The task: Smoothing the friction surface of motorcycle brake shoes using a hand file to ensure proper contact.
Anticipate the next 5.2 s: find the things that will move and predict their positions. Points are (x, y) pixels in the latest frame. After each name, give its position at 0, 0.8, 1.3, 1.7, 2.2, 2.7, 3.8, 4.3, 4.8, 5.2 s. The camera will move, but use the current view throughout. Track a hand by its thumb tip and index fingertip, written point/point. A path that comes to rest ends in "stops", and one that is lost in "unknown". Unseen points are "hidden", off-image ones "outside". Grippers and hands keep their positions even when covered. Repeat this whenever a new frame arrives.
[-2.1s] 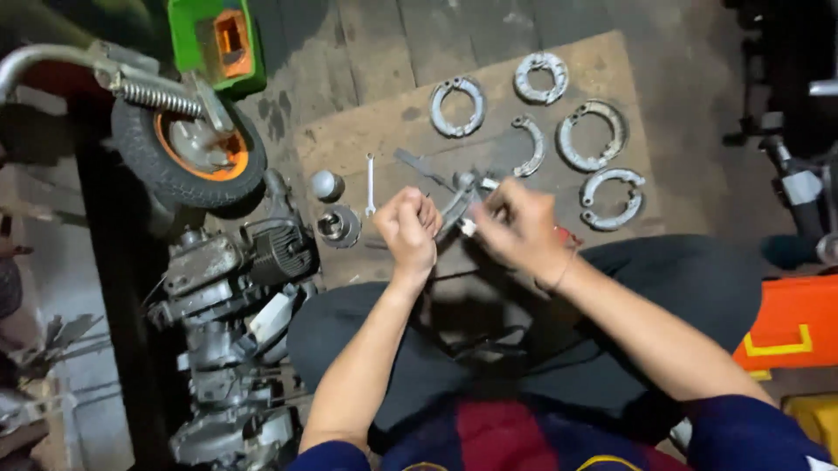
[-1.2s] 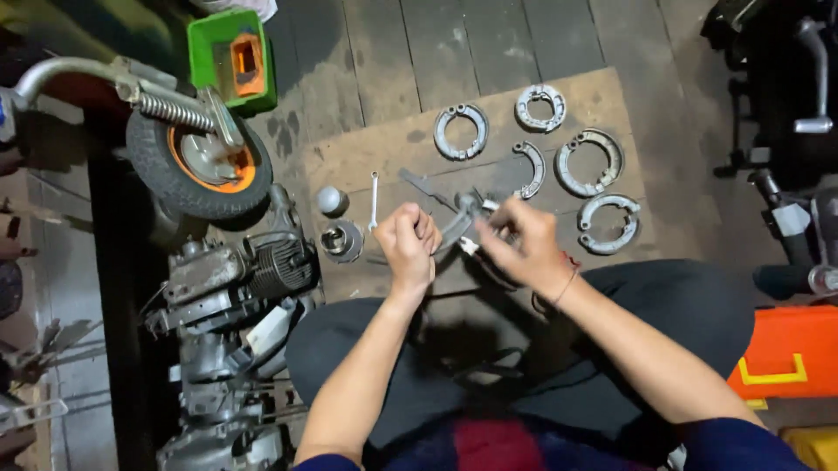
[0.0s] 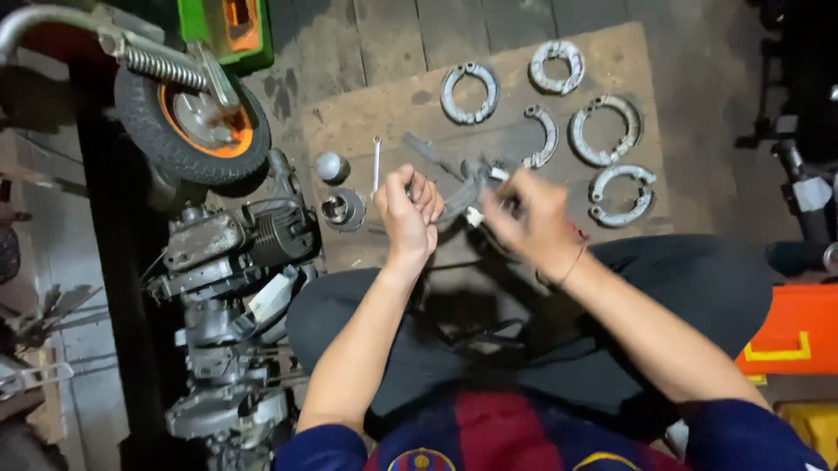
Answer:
thin dark hand tool with wire bristle tip: (505, 205) (495, 236) (488, 246) (494, 219) (562, 192) (537, 215) (512, 216) (575, 181) (567, 188) (549, 207)
left hand: (411, 168)/(418, 205) (434, 180)/(434, 217) (443, 189)/(440, 229) (448, 191)/(442, 229) (393, 165)/(392, 200) (396, 169)/(397, 203) (445, 194)/(442, 226) (390, 164)/(392, 199) (400, 168)/(406, 206) (438, 192)/(439, 232)
right hand: (473, 220)/(489, 225) (472, 221)/(489, 230) (478, 221)/(495, 225) (472, 226)/(487, 228) (540, 162)/(557, 177) (516, 186)/(536, 200) (494, 205)/(511, 213) (550, 165)/(571, 173) (538, 168)/(558, 178) (524, 185)/(547, 196)

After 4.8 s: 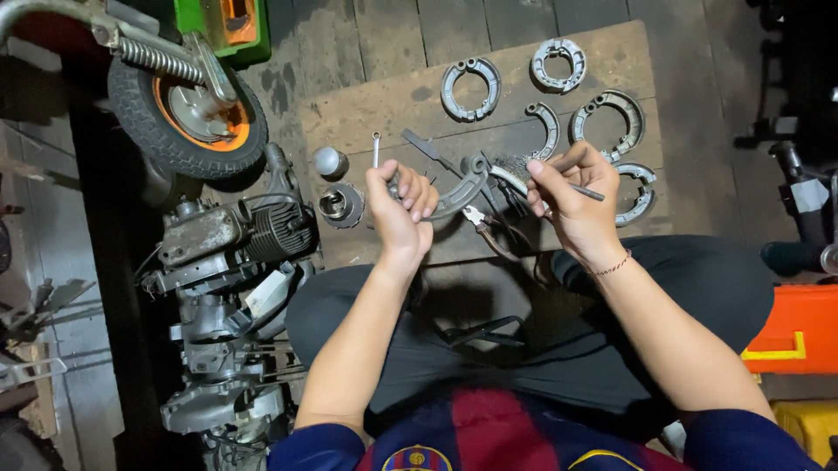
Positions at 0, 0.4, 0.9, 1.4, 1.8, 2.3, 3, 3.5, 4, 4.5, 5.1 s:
curved gray metal brake shoe: (449, 201) (457, 201) (461, 201) (461, 203) (447, 200) (461, 206) (467, 190) (452, 195) (444, 202) (451, 199) (454, 198)
thin dark hand tool with wire bristle tip: (566, 182) (548, 202) (513, 248) (537, 230) (562, 213) (502, 234) (518, 205) (542, 202) (517, 240) (498, 241) (495, 247)
left hand: (397, 162)/(403, 201) (436, 186)/(437, 227) (508, 253)/(494, 261) (515, 262)/(490, 270) (479, 241)/(468, 255) (404, 171)/(408, 210) (445, 186)/(442, 228) (411, 172)/(413, 215) (398, 183)/(400, 222) (429, 192)/(423, 235) (444, 199)/(439, 233)
right hand: (537, 161)/(557, 172) (523, 179)/(546, 190) (482, 227)/(490, 228) (515, 198)/(534, 210) (543, 176)/(567, 195) (482, 208)/(497, 223) (482, 215)/(499, 221) (534, 166)/(549, 181) (496, 234)/(493, 209) (486, 230)/(468, 196) (485, 237)/(469, 205)

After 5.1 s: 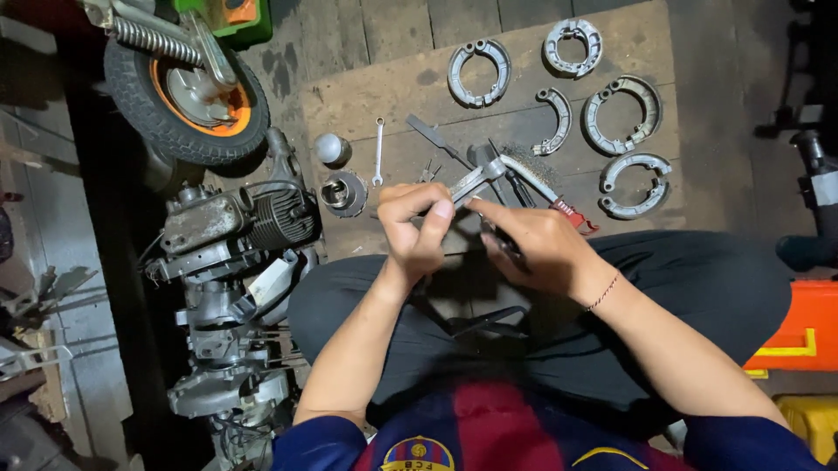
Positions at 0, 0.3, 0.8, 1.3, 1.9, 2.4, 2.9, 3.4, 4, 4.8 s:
curved gray metal brake shoe: (461, 191) (460, 190) (461, 190) (461, 191) (475, 192) (481, 199) (477, 199) (474, 180) (476, 202) (479, 218)
thin dark hand tool with wire bristle tip: (503, 241) (510, 229) (503, 242) (505, 241) (525, 223) (510, 239) (526, 220) (509, 201) (506, 229) (509, 242)
left hand: (450, 193)/(444, 227) (447, 190)/(440, 227) (450, 190)/(445, 225) (446, 188)/(442, 227) (467, 202)/(460, 236) (474, 212)/(464, 245) (464, 194)/(459, 230) (462, 187)/(454, 228) (463, 190)/(458, 229) (472, 198)/(462, 235)
right hand: (493, 230)/(477, 196) (497, 226)/(483, 192) (489, 232)/(471, 199) (488, 247)/(472, 202) (489, 216)/(506, 221) (497, 208)/(515, 226) (492, 206)/(508, 213) (487, 206)/(506, 210) (490, 206)/(515, 207) (493, 210)/(515, 214)

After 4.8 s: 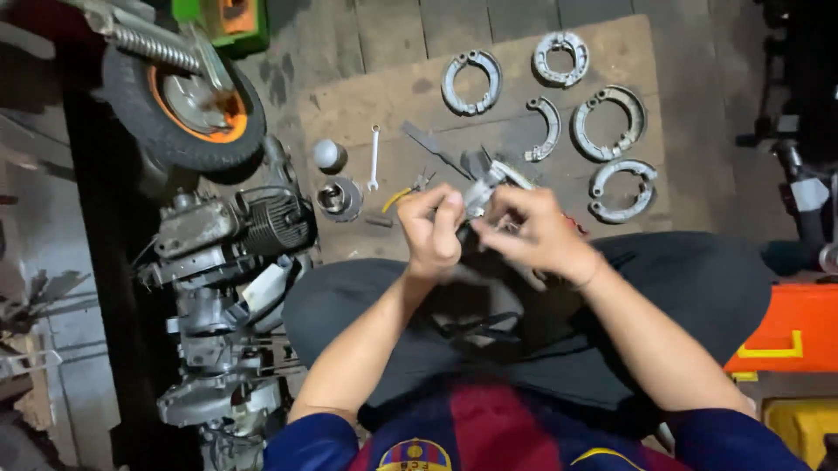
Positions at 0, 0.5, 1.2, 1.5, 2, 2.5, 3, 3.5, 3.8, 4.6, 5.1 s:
curved gray metal brake shoe: (470, 203) (460, 165) (468, 189) (461, 170) (471, 186) (465, 171) (481, 193) (476, 168) (476, 177) (444, 182) (445, 181)
thin dark hand tool with wire bristle tip: (500, 228) (507, 176) (514, 196) (503, 190) (518, 197) (511, 185) (511, 219) (515, 187) (495, 226) (623, 150) (596, 159)
left hand: (463, 183)/(454, 220) (454, 178)/(451, 211) (448, 179)/(445, 216) (449, 177)/(445, 216) (448, 172)/(443, 214) (448, 174)/(445, 216) (471, 187)/(460, 224) (469, 187)/(458, 218) (465, 188)/(456, 219) (383, 148)/(389, 188) (409, 164)/(416, 204)
right hand: (484, 196)/(506, 200) (484, 199)/(503, 204) (484, 193)/(503, 194) (481, 205)/(498, 201) (485, 191)/(504, 193) (484, 203)/(499, 202) (485, 202)/(507, 206) (476, 206)/(502, 213) (480, 205)/(502, 207) (601, 116)/(620, 133) (571, 130)/(589, 143)

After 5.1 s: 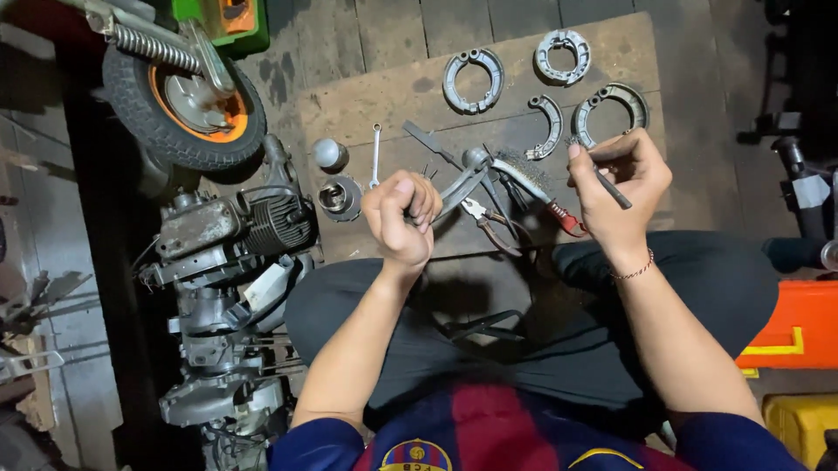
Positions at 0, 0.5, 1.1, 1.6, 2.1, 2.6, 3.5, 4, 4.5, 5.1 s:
curved gray metal brake shoe: (450, 195) (447, 195) (454, 202) (453, 202) (449, 202) (457, 198) (458, 202) (480, 215) (487, 199) (466, 199)
thin dark hand tool with wire bristle tip: (598, 175) (592, 181) (593, 183) (604, 178) (603, 178) (605, 171) (545, 242) (532, 249) (532, 225) (624, 187)
left hand: (415, 179)/(422, 217) (487, 254)/(471, 267) (506, 264)/(482, 276) (392, 183)/(398, 219) (375, 168)/(384, 206) (414, 190)/(421, 231) (505, 272)/(485, 276) (496, 254)/(492, 278) (492, 247)/(488, 269) (522, 272)/(487, 277)
right hand: (574, 147)/(591, 160) (568, 154)/(586, 163) (569, 155)/(589, 163) (579, 149)/(597, 158) (576, 150)/(594, 158) (578, 144)/(597, 153) (503, 212)/(523, 223) (501, 220)/(515, 234) (496, 229)/(514, 239) (587, 159)/(610, 169)

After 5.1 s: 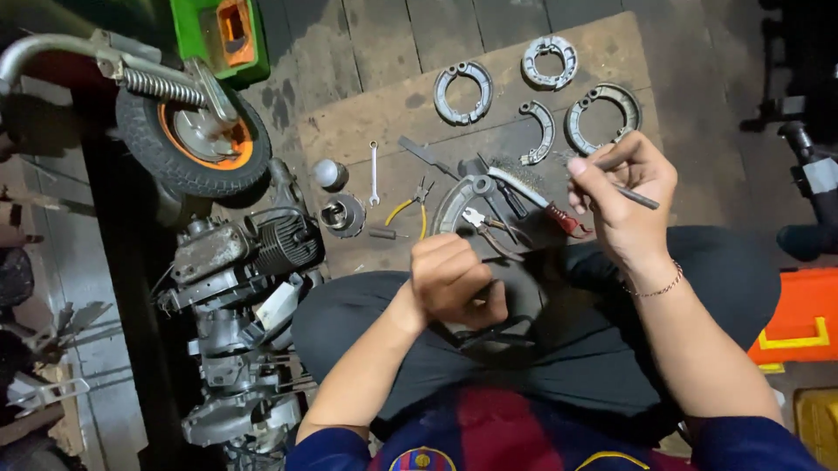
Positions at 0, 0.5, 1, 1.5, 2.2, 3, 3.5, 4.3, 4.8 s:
curved gray metal brake shoe: (449, 212) (458, 218) (464, 224) (461, 232) (443, 215) (444, 212) (437, 203) (433, 198) (438, 211)
thin dark hand tool with wire bristle tip: (613, 186) (564, 192) (550, 160) (520, 180) (491, 205) (497, 177) (463, 221) (487, 168) (477, 221)
left hand: (507, 279)/(476, 285) (514, 278)/(481, 288) (457, 272)/(455, 280) (477, 301)/(474, 295) (504, 272)/(481, 281) (498, 261)/(478, 263) (498, 258)/(476, 266) (496, 268)/(470, 270) (504, 267)/(474, 274)
right hand: (572, 161)/(597, 168) (532, 189)/(550, 172) (528, 181)/(531, 157) (506, 191)/(508, 177) (465, 223)/(476, 224) (457, 193)/(471, 200) (466, 201)/(470, 202) (459, 198)/(461, 200) (465, 191)/(482, 201)

